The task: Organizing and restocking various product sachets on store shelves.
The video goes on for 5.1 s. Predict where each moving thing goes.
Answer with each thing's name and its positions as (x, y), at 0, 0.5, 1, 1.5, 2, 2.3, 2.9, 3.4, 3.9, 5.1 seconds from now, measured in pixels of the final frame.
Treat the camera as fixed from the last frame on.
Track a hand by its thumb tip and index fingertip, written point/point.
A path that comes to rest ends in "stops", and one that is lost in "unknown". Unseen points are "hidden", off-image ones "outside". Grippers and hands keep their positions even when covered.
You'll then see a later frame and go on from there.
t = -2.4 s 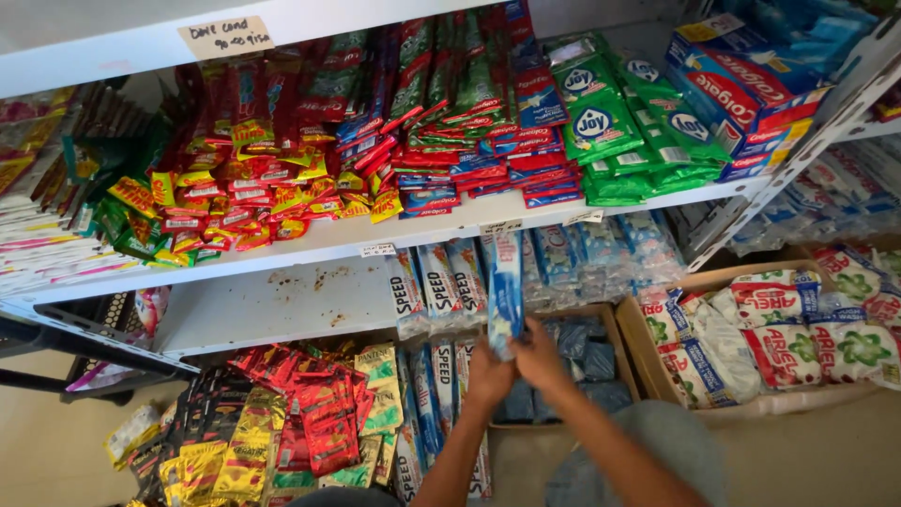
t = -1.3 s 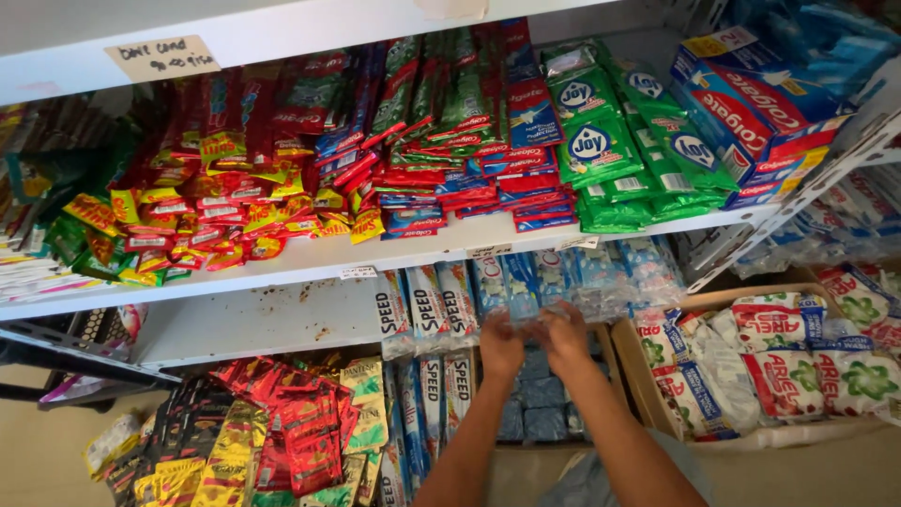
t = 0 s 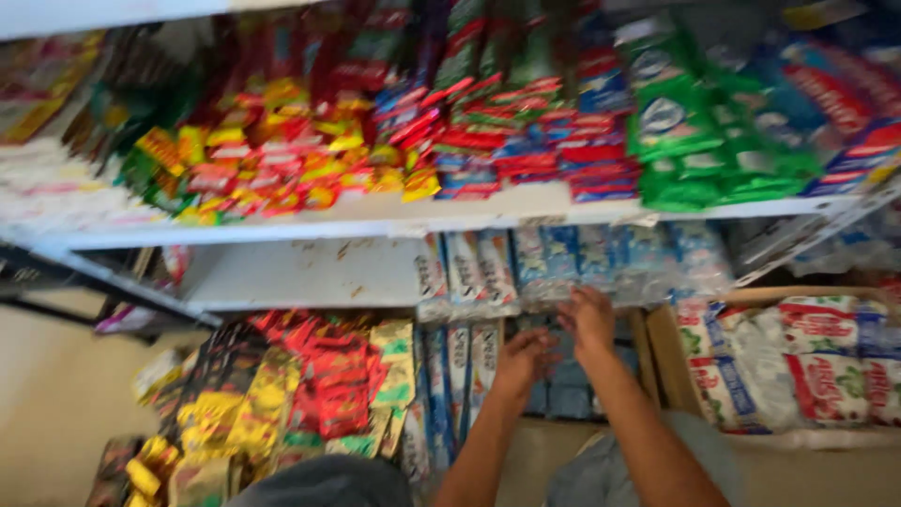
blue Calla detergent bar: (459, 383) (459, 383) (413, 400) (417, 399) (427, 400) (441, 414) (451, 405) (396, 392) (491, 320) (589, 274)
left hand: (543, 342)/(546, 333) (448, 425)/(454, 422) (432, 467)/(418, 463) (431, 475)/(416, 466) (464, 479)/(449, 475) (477, 482)/(468, 479) (478, 461)/(484, 468) (470, 439)/(483, 430) (500, 410)/(508, 399) (586, 303)/(587, 305)
right hand: (573, 296)/(578, 286) (480, 376)/(487, 366) (447, 453)/(449, 451) (437, 475)/(436, 470) (455, 451)/(451, 462) (470, 452)/(465, 453) (481, 453)/(480, 451) (470, 437)/(467, 417) (518, 398)/(514, 386) (620, 312)/(615, 311)

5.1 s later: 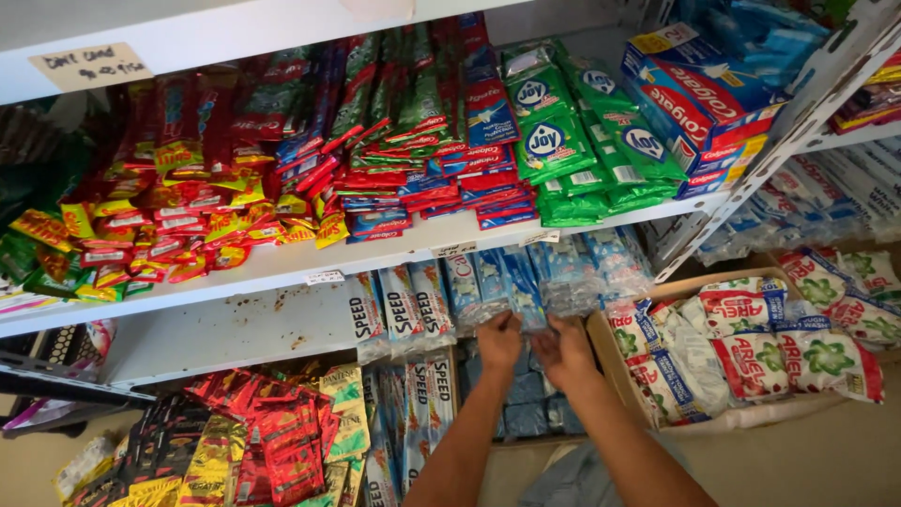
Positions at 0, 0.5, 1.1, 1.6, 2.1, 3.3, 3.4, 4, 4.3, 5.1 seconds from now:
white Speed detergent bar: (442, 406) (442, 406) (442, 406) (442, 406) (442, 406) (438, 434) (440, 438) (437, 442) (437, 442) (418, 431)
left hand: (519, 316)/(521, 317) (521, 303)/(507, 283) (519, 301)/(504, 286) (503, 401)/(505, 401) (440, 469)/(440, 468) (424, 504)/(417, 506) outside outside outside (418, 506)/(423, 486)
right hand: (552, 319)/(548, 319) (564, 302)/(557, 295) (570, 295)/(553, 290) (570, 301)/(548, 304) (453, 417)/(458, 399) (432, 498)/outside (440, 495)/(452, 506) (435, 498)/(431, 505) (437, 491)/(437, 499) (430, 478)/(425, 463)

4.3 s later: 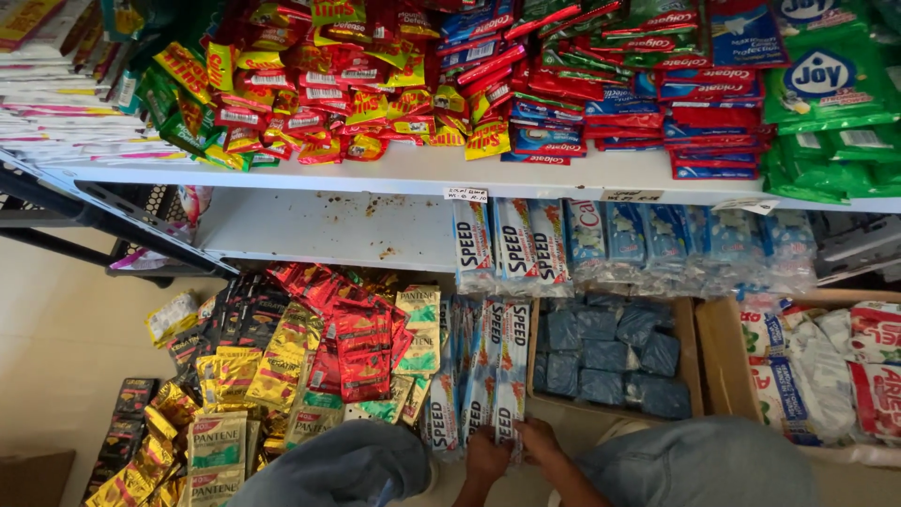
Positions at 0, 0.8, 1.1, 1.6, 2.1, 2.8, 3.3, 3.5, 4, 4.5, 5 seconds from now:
white Speed detergent bar: (511, 376) (500, 362) (482, 356) (455, 317) (479, 259) (481, 242) (479, 236) (478, 238) (480, 240) stops
left hand: (510, 441)/(503, 437) (511, 431)/(516, 414) (505, 425)/(507, 403) (498, 394)/(498, 372) (489, 310)/(493, 288) (475, 257)/(476, 252) (477, 258)/(465, 251) (476, 256)/(465, 249) (479, 251)/(457, 249) (476, 255)/(466, 253) (482, 247)/(479, 239)
right hand: (517, 421)/(513, 428) (520, 408)/(515, 393) (512, 404)/(508, 383) (507, 381)/(499, 352) (513, 318)/(505, 305) (503, 284)/(499, 273) (511, 277)/(503, 265) (514, 275)/(504, 262) (518, 278)/(507, 273) (521, 267)/(521, 279) (504, 272)/(498, 285)

